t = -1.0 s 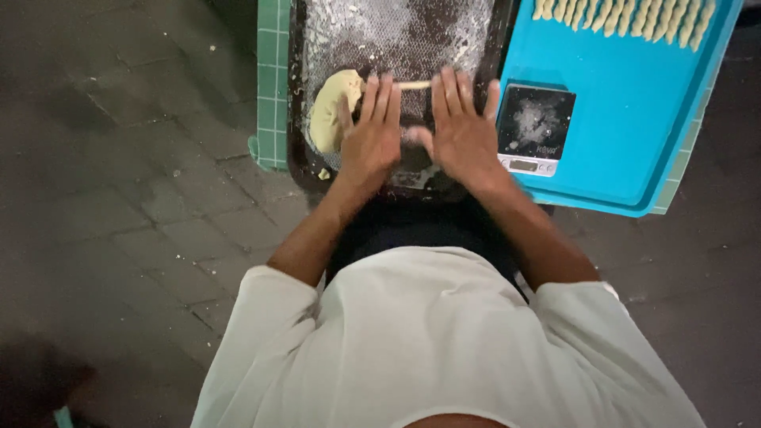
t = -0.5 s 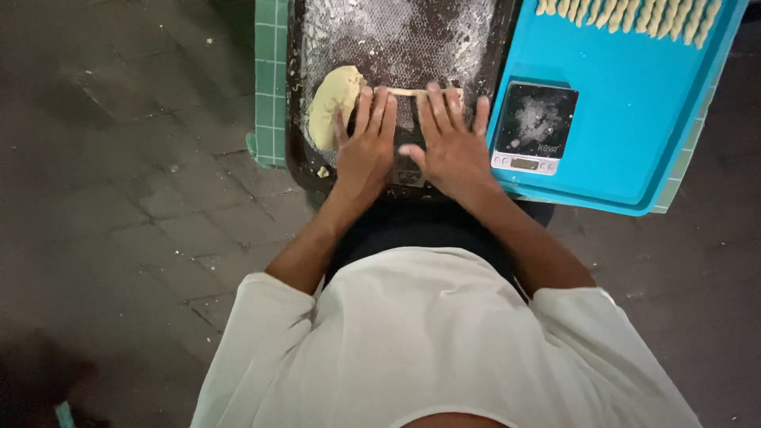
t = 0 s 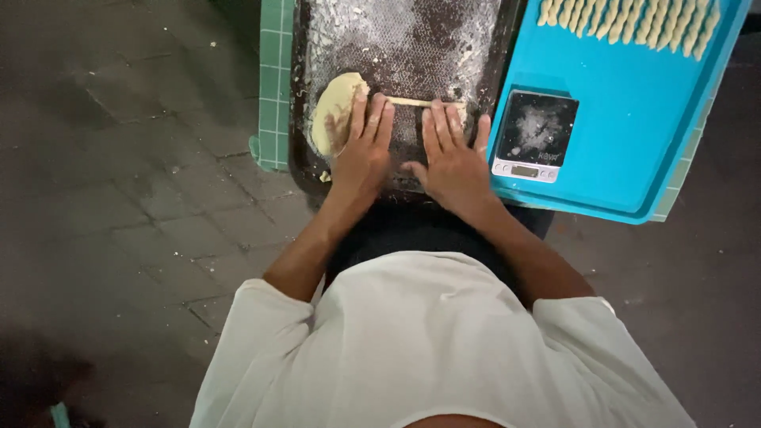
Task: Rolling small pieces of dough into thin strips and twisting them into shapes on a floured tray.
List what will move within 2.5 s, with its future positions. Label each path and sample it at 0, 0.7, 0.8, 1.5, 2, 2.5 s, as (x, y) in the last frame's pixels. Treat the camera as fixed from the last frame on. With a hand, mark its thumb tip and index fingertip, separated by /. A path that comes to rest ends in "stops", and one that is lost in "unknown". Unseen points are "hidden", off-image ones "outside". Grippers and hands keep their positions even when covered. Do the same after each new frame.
left hand: (391, 138)/(391, 104) (394, 120)/(392, 80) (383, 133)/(391, 98) (385, 145)/(394, 110) (395, 132)/(398, 101) (404, 140)/(400, 100)
right hand: (407, 165)/(426, 111) (415, 130)/(443, 75) (414, 149)/(442, 95) (406, 159)/(424, 108) (407, 153)/(428, 101) (399, 150)/(419, 97)

